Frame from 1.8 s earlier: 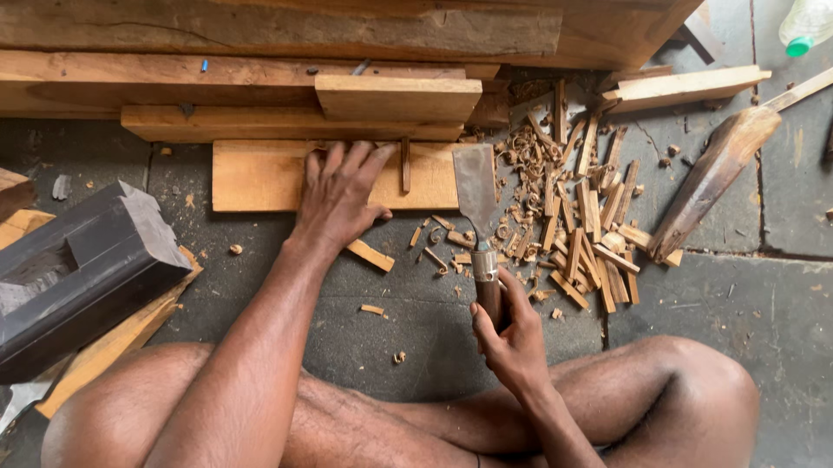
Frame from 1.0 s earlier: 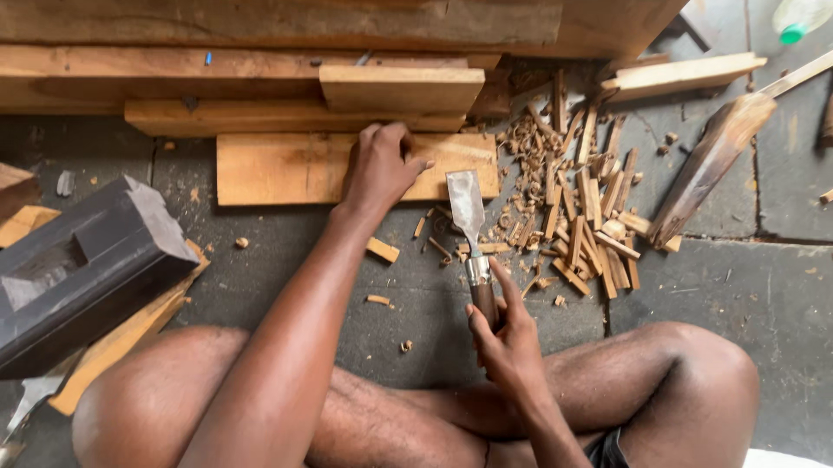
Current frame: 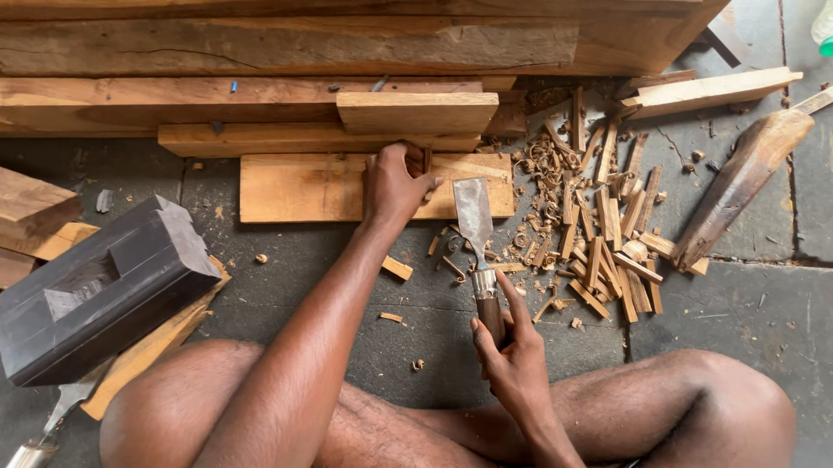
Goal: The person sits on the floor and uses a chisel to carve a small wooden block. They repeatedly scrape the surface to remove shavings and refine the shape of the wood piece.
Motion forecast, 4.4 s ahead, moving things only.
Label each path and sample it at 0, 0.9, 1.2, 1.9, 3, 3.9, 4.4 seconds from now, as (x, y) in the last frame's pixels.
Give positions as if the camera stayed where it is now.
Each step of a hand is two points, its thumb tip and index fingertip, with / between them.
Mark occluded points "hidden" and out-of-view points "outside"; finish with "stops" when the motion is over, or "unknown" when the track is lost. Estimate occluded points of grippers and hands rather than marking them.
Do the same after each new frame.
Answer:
wide chisel with wooden handle: (482, 265) (464, 275) (467, 274) (461, 225) (476, 261) (465, 245) (444, 207)
small thin wooden stick: (427, 166) (435, 169) (434, 161) (434, 161) (443, 158) (442, 146) hidden
left hand: (441, 174)/(423, 166) (451, 171)/(419, 164) (462, 202)/(410, 140) (461, 170)/(381, 134) (408, 175)/(442, 157) (459, 195)/(402, 135) (445, 147)/(388, 126)
right hand: (473, 324)/(503, 270) (453, 323)/(484, 271) (459, 322)/(485, 272) (453, 270)/(479, 218) (470, 307)/(493, 253) (462, 289)/(479, 235) (430, 229)/(453, 178)

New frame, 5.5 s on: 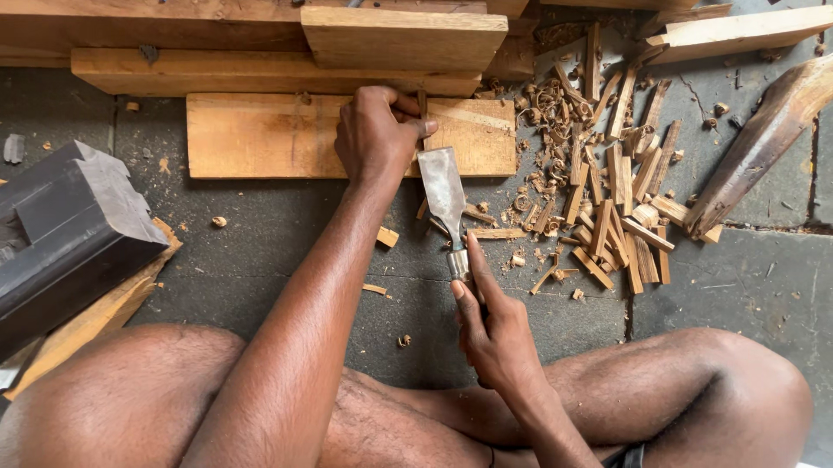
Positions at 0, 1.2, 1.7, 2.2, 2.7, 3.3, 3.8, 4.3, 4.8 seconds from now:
wide chisel with wooden handle: (457, 244) (445, 224) (420, 179) (490, 250) (476, 241) (454, 247) (447, 229) (438, 182) (502, 202)
left hand: (430, 124)/(411, 119) (447, 167)/(368, 104) (425, 109)/(347, 83) (448, 126)/(397, 84) (418, 123)/(406, 114) (425, 126)/(413, 124) (455, 179)/(370, 95) (449, 125)/(371, 92) (384, 152)/(361, 108)
right hand: (455, 288)/(474, 235) (443, 261)/(454, 211) (414, 211)/(433, 163) (482, 286)/(501, 239) (469, 283)/(487, 229) (452, 286)/(466, 238) (444, 261)/(458, 217) (432, 213)/(450, 173) (480, 229)/(471, 222)

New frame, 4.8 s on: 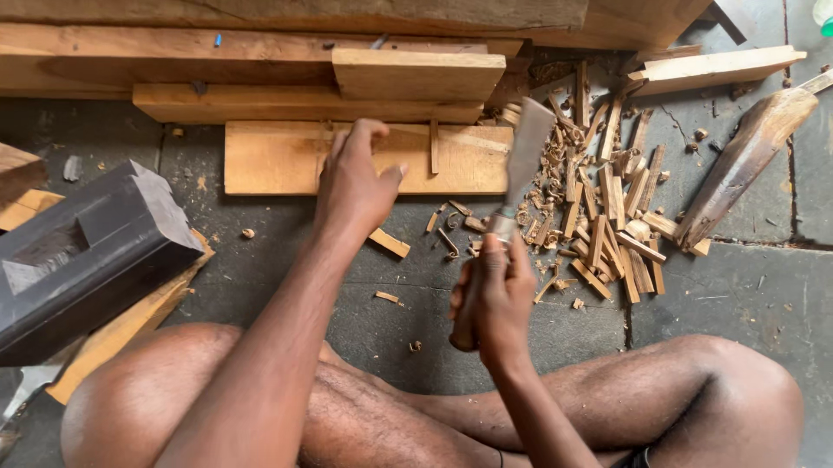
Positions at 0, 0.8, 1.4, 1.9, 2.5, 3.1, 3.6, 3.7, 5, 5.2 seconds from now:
wide chisel with wooden handle: (506, 214) (462, 252) (458, 245) (456, 229) (520, 224) (496, 243) (488, 246) (483, 248) (473, 252) (464, 254)
left hand: (399, 170)/(379, 131) (419, 170)/(436, 147) (460, 199)/(390, 124) (462, 175)/(397, 122) (431, 164)/(400, 137) (439, 153)/(422, 141) (437, 154)/(424, 148) (438, 153)/(425, 153) (432, 150)/(424, 155) (434, 153)/(414, 158)
right hand: (487, 238)/(478, 233) (460, 305)/(481, 252) (454, 287)/(475, 239) (455, 268)/(473, 224) (489, 265)/(530, 219) (484, 291)/(513, 247) (479, 293)/(507, 247) (476, 294)/(502, 248) (467, 299)/(492, 248) (462, 304)/(483, 253)

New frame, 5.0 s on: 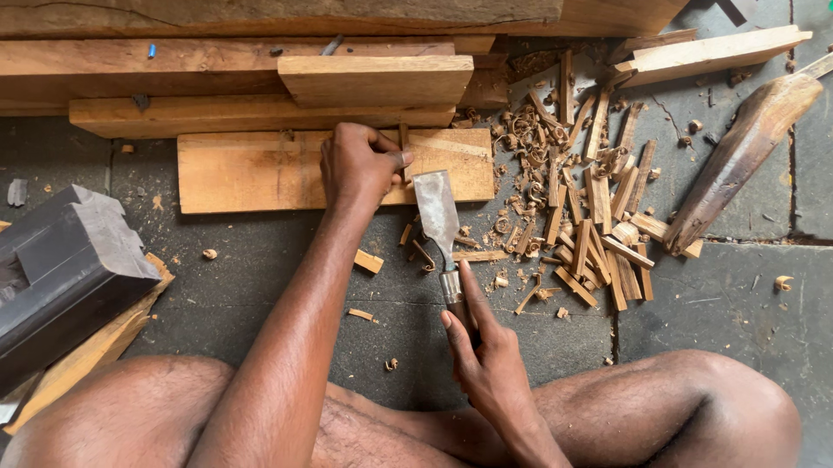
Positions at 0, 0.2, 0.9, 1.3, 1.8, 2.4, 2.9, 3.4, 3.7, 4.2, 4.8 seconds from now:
wide chisel with wooden handle: (449, 265) (441, 267) (430, 274) (432, 269) (428, 245) (417, 212) (463, 279) (449, 266) (446, 269) (445, 269) (422, 217)
left hand: (404, 154)/(395, 159) (405, 157)/(384, 163) (408, 157)/(388, 162) (435, 211)/(354, 140) (434, 187)/(356, 126) (414, 150)/(350, 123) (409, 154)/(401, 144) (410, 151)/(395, 157) (418, 157)/(395, 155) (444, 213)/(364, 139) (427, 151)/(372, 153)
right hand: (444, 317)/(470, 260) (438, 323)/(461, 265) (426, 322)/(451, 264) (426, 318)/(450, 261) (422, 291)/(448, 237) (408, 255)/(438, 203) (455, 329)/(484, 267) (444, 319)/(468, 256) (442, 319)/(466, 259) (441, 312)/(462, 257) (414, 245)/(440, 195)

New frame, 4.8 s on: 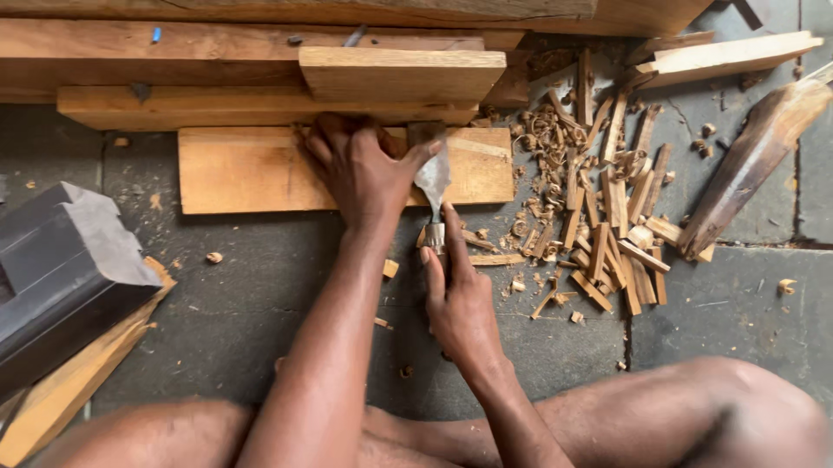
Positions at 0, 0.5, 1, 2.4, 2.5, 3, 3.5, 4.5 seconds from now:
wide chisel with wooden handle: (436, 218) (512, 244) (471, 265) (446, 218) (444, 217) (500, 273) (493, 272) (463, 270)
small thin wooden stick: (428, 149) (428, 149) (420, 154) hidden hidden hidden (417, 170) (424, 152)
left hand: (441, 149)/(382, 149) (391, 170)/(393, 141) (401, 150)/(419, 127) (441, 161)/(386, 134) (441, 156)/(383, 132) (422, 144)/(395, 97) (406, 155)/(408, 160) (426, 151)/(396, 155)
right hand: (427, 248)/(456, 196) (503, 287)/(528, 235) (466, 315)/(488, 256) (438, 264)/(462, 218) (433, 250)/(461, 199) (488, 320)/(514, 260) (483, 317)/(507, 261) (459, 318)/(479, 261)

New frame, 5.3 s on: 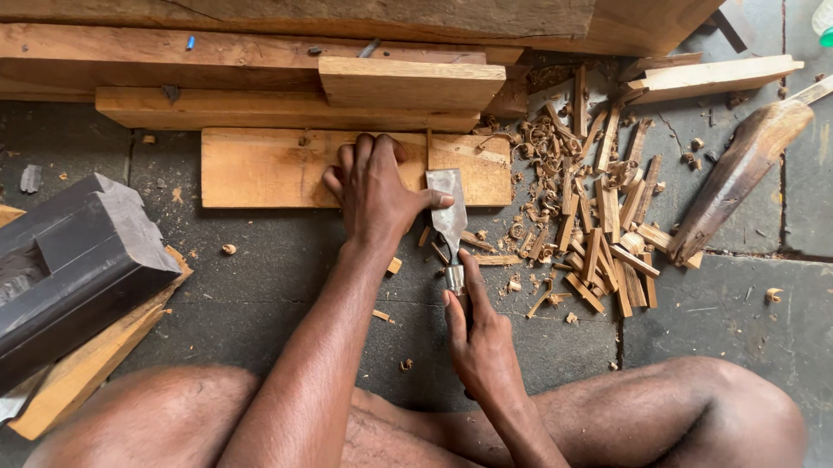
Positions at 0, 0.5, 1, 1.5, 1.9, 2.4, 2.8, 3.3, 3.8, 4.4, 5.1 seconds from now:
wide chisel with wooden handle: (454, 260) (437, 217) (499, 262) (495, 265) (460, 251) (445, 236) (444, 242) (445, 240) (446, 228) (480, 234) (462, 248)
left hand: (453, 206)/(396, 154) (435, 155)/(398, 153) (389, 156)/(424, 149) (415, 165)/(411, 163) (418, 148)/(408, 136) (404, 150)/(409, 140) (424, 154)/(408, 143) (438, 184)/(391, 144) (434, 155)/(401, 160) (393, 155)/(386, 155) (413, 146)/(410, 141)
right hand: (450, 297)/(470, 252) (426, 245)/(453, 194) (491, 306)/(515, 252) (485, 307)/(510, 258) (450, 295)/(477, 243) (436, 282)/(464, 230) (437, 284)/(460, 230) (438, 279)/(461, 229) (437, 265)/(460, 218) (469, 271)/(497, 228) (452, 290)/(483, 243)

